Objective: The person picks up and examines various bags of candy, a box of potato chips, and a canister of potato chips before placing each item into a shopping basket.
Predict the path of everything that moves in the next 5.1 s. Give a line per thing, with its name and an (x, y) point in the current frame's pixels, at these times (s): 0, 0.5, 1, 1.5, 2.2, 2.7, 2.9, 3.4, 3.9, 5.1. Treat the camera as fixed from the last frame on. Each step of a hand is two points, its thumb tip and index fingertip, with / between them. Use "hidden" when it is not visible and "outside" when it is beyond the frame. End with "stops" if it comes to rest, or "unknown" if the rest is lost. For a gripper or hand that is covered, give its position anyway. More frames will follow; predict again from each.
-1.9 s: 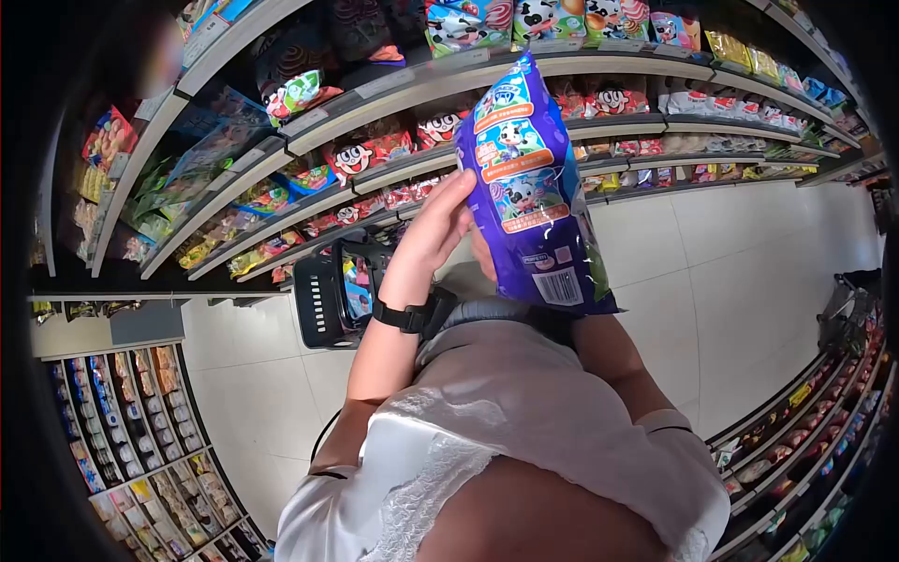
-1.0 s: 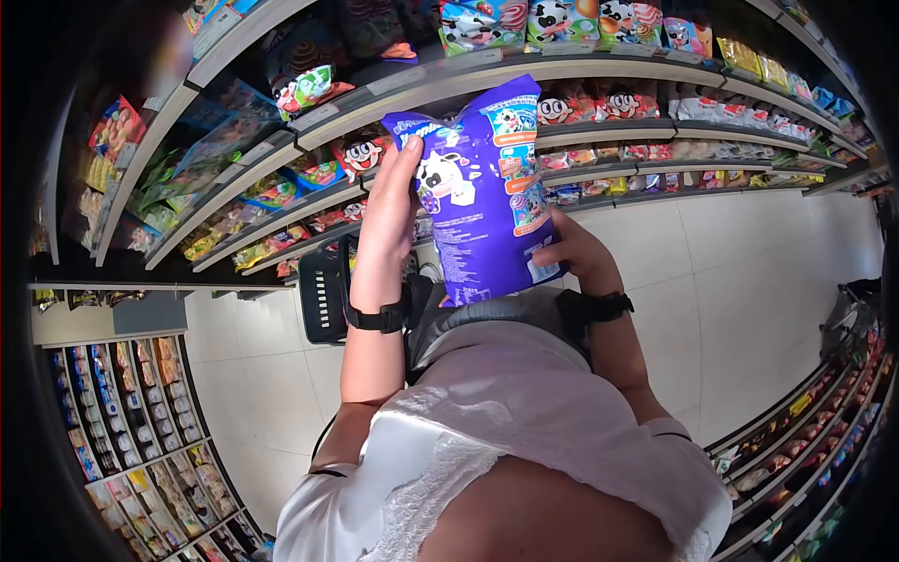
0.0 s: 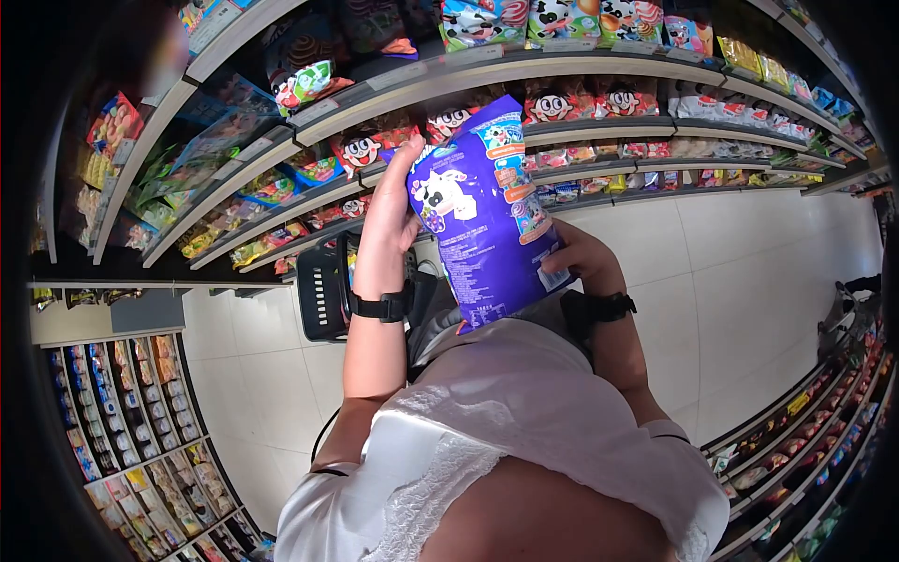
purple candy bag with cow print: (486, 214) (473, 212) (474, 218) (472, 219) (494, 190) (494, 193) (497, 196) (499, 200) (493, 202) (297, 212)
left hand: (413, 142)/(431, 146) (402, 139)/(419, 129) (384, 142)/(414, 128) (382, 145)/(412, 129) (486, 186)/(479, 166) (455, 172)/(472, 172) (467, 192)/(476, 183) (479, 230)/(475, 185) (475, 216)/(475, 197) (330, 226)/(292, 220)
right hand: (546, 265)/(514, 224) (539, 244)/(511, 220) (544, 226)/(524, 228) (547, 222)/(521, 219) (542, 255)/(540, 197) (575, 219)/(534, 194) (555, 233)/(524, 191) (556, 234)/(529, 188) (543, 214)/(515, 206) (523, 250)/(504, 218)

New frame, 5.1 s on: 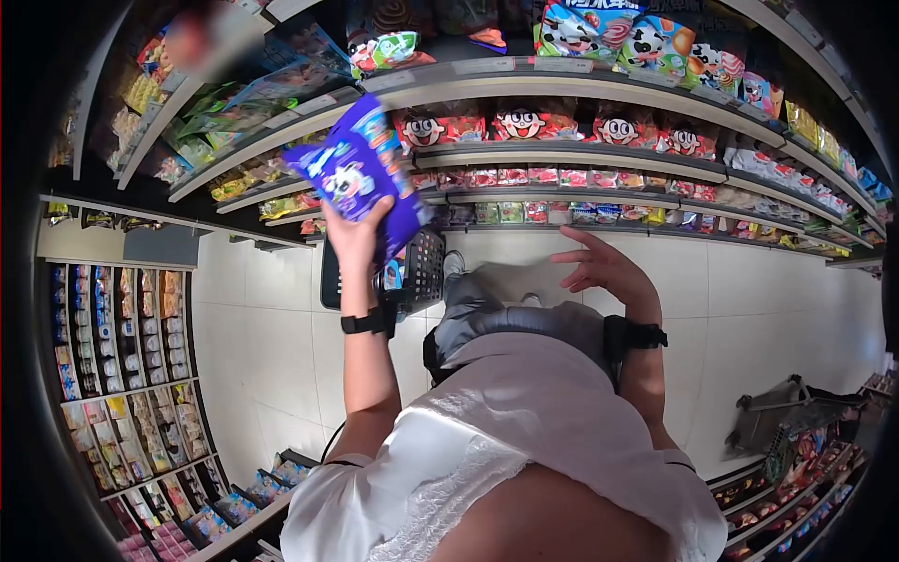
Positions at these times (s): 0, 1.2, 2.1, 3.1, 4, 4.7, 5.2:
purple candy bag with cow print: (358, 178) (409, 255) stops
yellow candy bag with cow print: (656, 45) (656, 45) (656, 45) (684, 42) (580, 207) (533, 198) (525, 217)
left hand: (390, 201)/(349, 186) (395, 251)/(387, 259) (395, 263)/(386, 263) (394, 266)/(385, 264) (534, 242)/(534, 199) (518, 186)/(517, 164) (483, 157)/(498, 153)
right hand: (580, 268)/(565, 232) (656, 199)/(648, 180) (688, 36)/(713, 27) (719, 41)/(722, 41) (633, 187)/(619, 190) (575, 268)/(574, 221) (576, 284)/(568, 238)

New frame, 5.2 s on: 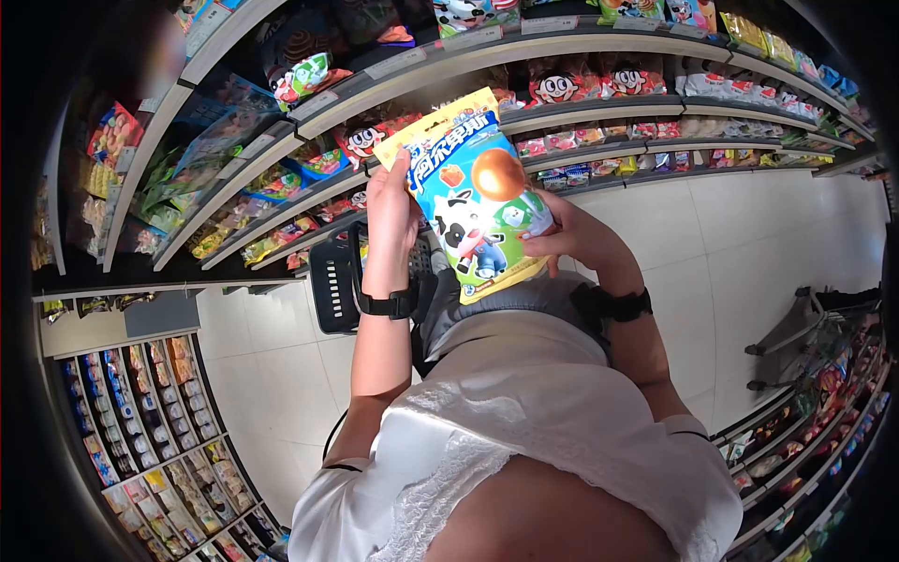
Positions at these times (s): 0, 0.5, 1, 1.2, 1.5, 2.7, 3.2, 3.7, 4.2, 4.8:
yellow candy bag with cow print: (471, 197) (481, 162) (509, 148) (551, 152) (535, 165) (489, 193) (483, 194) (480, 195) (485, 208) (312, 256)
left hand: (403, 151)/(418, 143) (420, 178)/(452, 172) (485, 225)/(476, 180) (483, 240)/(497, 192) (490, 191)/(498, 172) (455, 166)/(454, 150) (413, 155)/(420, 133) (399, 161)/(411, 141) (460, 210)/(471, 203) (300, 257)/(312, 254)
right hand: (523, 249)/(510, 206) (515, 218)/(508, 188) (535, 168)/(519, 169) (559, 162)/(513, 166) (545, 186)/(501, 223) (533, 243)/(517, 190) (529, 245)/(512, 196) (525, 246)/(507, 200) (513, 226)/(501, 217) (566, 199)/(551, 197)

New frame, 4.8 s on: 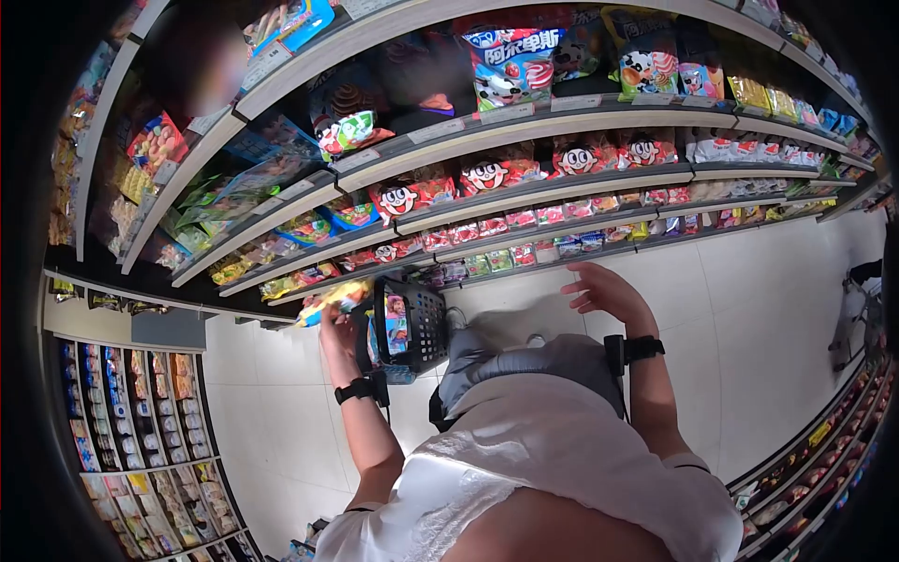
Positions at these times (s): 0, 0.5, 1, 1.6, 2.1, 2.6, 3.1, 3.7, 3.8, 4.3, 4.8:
yellow candy bag with cow print: (334, 302) (567, 301) stops
black plastic shopping basket: (393, 329) (385, 331) (408, 328) (393, 357) (395, 372) (527, 359) (657, 343) (596, 297) (585, 294) (602, 290) (645, 267)
left hand: (329, 303)/(340, 302) (391, 319)/(391, 324) (390, 321)/(388, 328) (390, 321)/(386, 329) (404, 339)/(403, 342) (498, 341)/(491, 350) (607, 342)/(597, 350) (585, 340)/(572, 352) (580, 340)/(567, 350) (616, 315)/(603, 325) (648, 266)/(623, 269)
right hand: (584, 271)/(570, 268) (612, 330)/(613, 330) (602, 401)/(603, 402) (604, 427)/(606, 426) (629, 487)/(625, 487) (696, 450)/(682, 451) (731, 414)/(717, 422) (762, 238)/(753, 236) (767, 177)/(755, 170) (724, 78)/(718, 65) (724, 74)/(721, 71)

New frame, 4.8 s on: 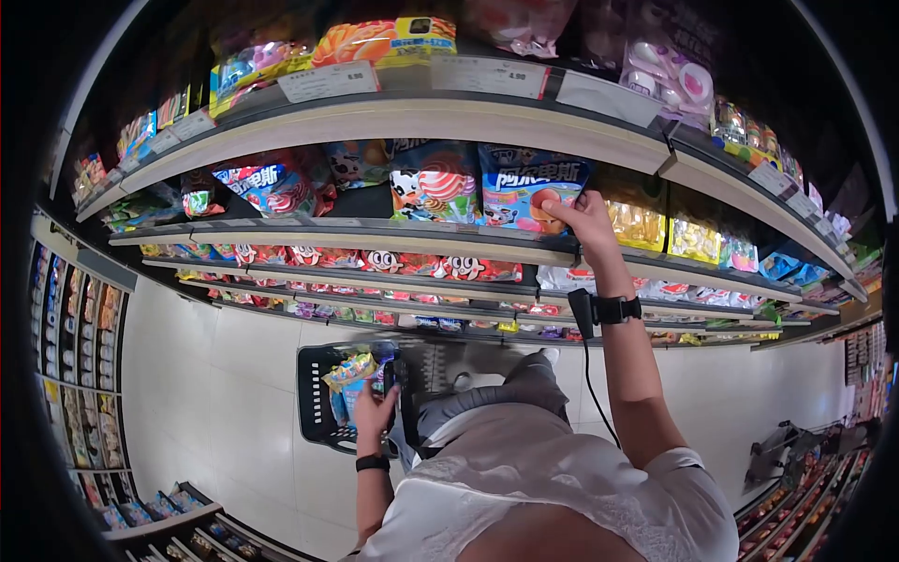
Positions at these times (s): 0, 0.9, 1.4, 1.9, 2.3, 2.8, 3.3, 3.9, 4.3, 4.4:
blue lollipop candy bag: (531, 190) (486, 241) (462, 272) (489, 247) (501, 244) (559, 252) (518, 271) (466, 278) stops
black plastic shopping basket: (358, 395) (340, 389) stops
left hand: (396, 389)/(376, 381) (480, 273)/(472, 245) (416, 249)/(422, 237) (455, 290)/(448, 246) (479, 311)/(465, 248) (486, 285)/(483, 245) (458, 259)/(464, 249) (408, 247)/(411, 244) stops
right hand: (547, 202)/(559, 194) (528, 294)/(525, 253) (519, 330)/(498, 290) (532, 315)/(518, 268) (537, 309)/(525, 265) (560, 262)/(512, 288) (522, 271)/(464, 302) (511, 327)/(495, 278) stops

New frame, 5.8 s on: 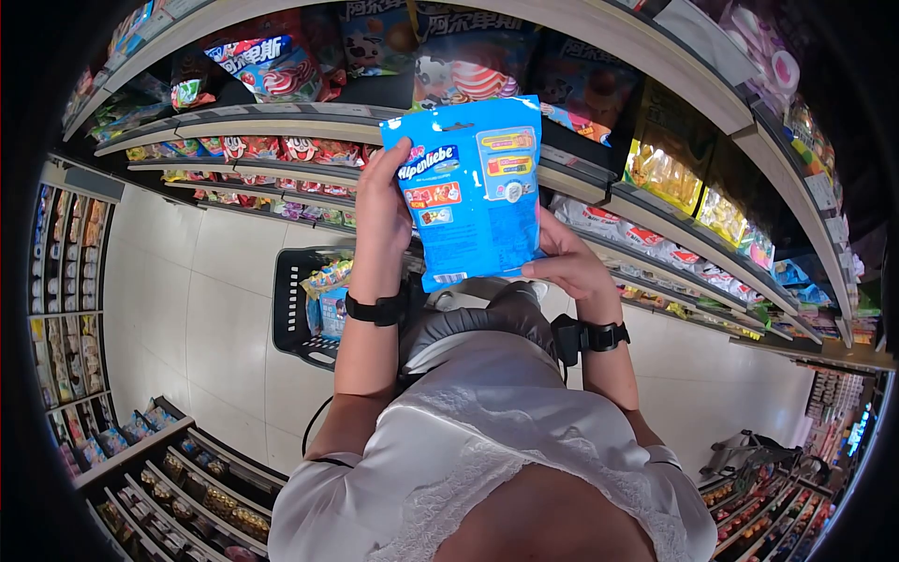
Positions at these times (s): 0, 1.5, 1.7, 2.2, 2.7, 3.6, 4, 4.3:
blue lollipop candy bag: (469, 191) (315, 309) stops
black plastic shopping basket: (313, 303) (348, 301) (354, 300) (354, 292) (352, 289) (375, 311) stops
left hand: (397, 142)/(409, 138) (379, 287)/(372, 287) (385, 284)/(379, 284) (385, 284)/(379, 292) (388, 283)/(373, 278) (653, 368)/(648, 364) (685, 349)/(680, 351) (680, 245)/(677, 242)
right hand: (525, 272)/(508, 200) (671, 177)/(689, 170) (667, 175)/(684, 169) (670, 177)/(688, 169) (670, 175)/(684, 167) (737, 222)/(748, 209) (736, 215)/(744, 224) (736, 220)/(744, 231)

